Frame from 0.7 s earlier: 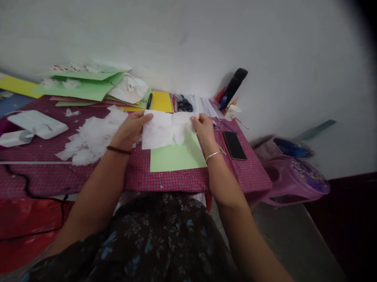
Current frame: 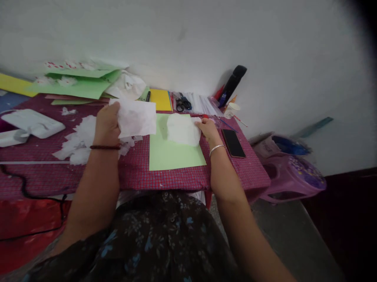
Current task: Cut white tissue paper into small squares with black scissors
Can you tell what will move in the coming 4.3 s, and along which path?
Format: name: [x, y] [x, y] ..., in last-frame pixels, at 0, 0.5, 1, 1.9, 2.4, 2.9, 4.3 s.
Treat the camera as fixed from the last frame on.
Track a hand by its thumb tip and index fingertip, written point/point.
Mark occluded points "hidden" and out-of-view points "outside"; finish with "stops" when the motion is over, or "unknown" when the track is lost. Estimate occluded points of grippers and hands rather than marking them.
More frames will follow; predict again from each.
white tissue paper sheet: [136, 118] [154, 136] [165, 145] [167, 145] [164, 143] stops
thin white tissue paper layer: [183, 130] [195, 137] stops
left hand: [124, 102]/[123, 107] [158, 119]/[153, 123] [170, 130]/[167, 131] [168, 130]/[169, 128] [168, 125]/[163, 129] [163, 121]/[162, 127] [170, 134]/[168, 136]
right hand: [194, 124]/[199, 126] [170, 126]/[171, 126] [169, 128]/[169, 128] [170, 127]/[171, 127] [168, 126]/[173, 130] [168, 131]/[171, 134] [169, 129]/[173, 133]

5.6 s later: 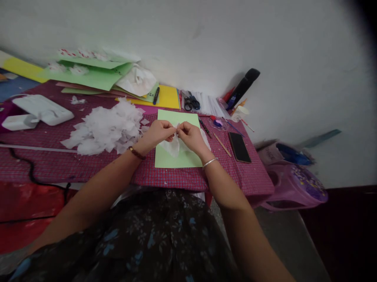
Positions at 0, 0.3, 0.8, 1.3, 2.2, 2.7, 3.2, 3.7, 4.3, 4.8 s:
white tissue paper sheet: [171, 145] [171, 144] [171, 144] [171, 143] [173, 141] [171, 142] [173, 143] [176, 137] [176, 132] [172, 122]
left hand: [175, 131]/[174, 134] [173, 131]/[173, 134] [173, 131]/[173, 132] [175, 129]/[174, 132] [176, 128]/[172, 131] [174, 126]/[172, 127] [175, 129]/[174, 131] [178, 127]/[171, 133] [172, 126]/[169, 130] [166, 112]/[161, 119]
right hand: [177, 130]/[178, 134] [179, 129]/[180, 132] [178, 131]/[179, 134] [174, 129]/[177, 127] [181, 129]/[182, 130] [179, 129]/[179, 128] [178, 129]/[178, 129] [180, 125]/[180, 131] [185, 119]/[184, 132] [185, 121]/[187, 131]

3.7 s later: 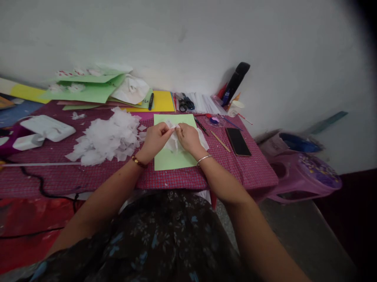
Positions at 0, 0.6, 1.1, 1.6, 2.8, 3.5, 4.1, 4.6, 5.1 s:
white tissue paper sheet: [172, 139] [172, 135] [167, 125] [165, 128] [169, 138] [168, 137] [163, 132] [164, 139] [166, 132]
left hand: [173, 130]/[166, 136] [167, 129]/[164, 133] [159, 116]/[155, 124] [162, 117]/[157, 124] [170, 127]/[166, 130] unknown
right hand: [175, 127]/[176, 133] [178, 120]/[179, 133] [179, 123]/[182, 132] [180, 136]/[168, 128] [175, 124]/[177, 128] [175, 126]/[176, 129] [176, 127]/[176, 123] [168, 133]/[170, 125] [175, 125]/[177, 128]

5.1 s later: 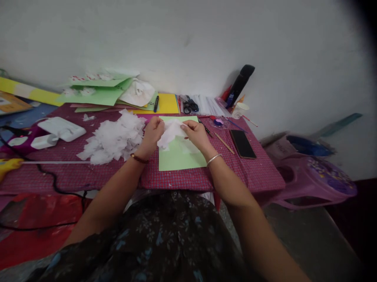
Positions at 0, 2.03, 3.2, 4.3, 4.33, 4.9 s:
white tissue paper sheet: [170, 133] [176, 128] [172, 122] [165, 119] [164, 119] [168, 137]
left hand: [163, 124]/[163, 126] [163, 117]/[164, 126] [154, 116]/[150, 124] [147, 112]/[140, 111] [145, 111]/[138, 109] [171, 129]/[168, 111]
right hand: [180, 126]/[181, 130] [199, 114]/[201, 122] [207, 112]/[210, 120] [202, 120]/[203, 120] [200, 121]/[201, 122] [186, 133]/[179, 135]

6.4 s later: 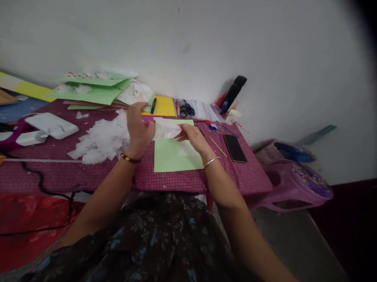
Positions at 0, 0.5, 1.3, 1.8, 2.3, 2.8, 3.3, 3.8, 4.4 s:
white tissue paper sheet: [167, 129] [173, 134] [174, 138] stops
left hand: [151, 124]/[149, 108] [175, 139]/[176, 124] [169, 133]/[169, 134] [174, 135]/[174, 137] [170, 136]/[173, 130] [175, 134]/[173, 136] [167, 132]/[170, 133] [167, 130]/[166, 130] [178, 143]/[177, 132]
right hand: [181, 124]/[173, 128] [178, 129]/[173, 132] [177, 135]/[169, 130] [177, 131]/[177, 132] [181, 128]/[180, 129] [180, 135]/[174, 124] [184, 127]/[180, 127] [187, 125]/[185, 125] [180, 127]/[182, 134]

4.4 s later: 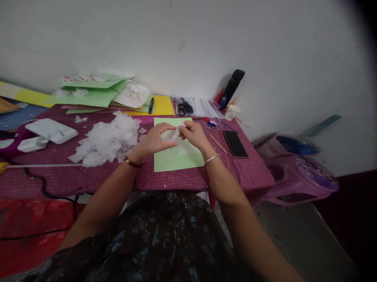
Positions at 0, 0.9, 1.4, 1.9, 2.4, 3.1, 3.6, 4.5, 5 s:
white tissue paper sheet: [172, 136] [171, 133] [167, 130] [163, 137] [160, 138] [167, 138] [169, 137] [176, 134] [172, 136]
left hand: [177, 141]/[175, 131] [165, 122]/[167, 125] [156, 117]/[157, 124] unknown
right hand: [178, 126]/[181, 132] [182, 120]/[185, 125] [186, 119]/[188, 123] [173, 130]/[177, 133] [180, 124]/[182, 123] [178, 127]/[176, 118] [177, 128]/[174, 119] [186, 122]/[185, 113] [182, 125]/[179, 116]

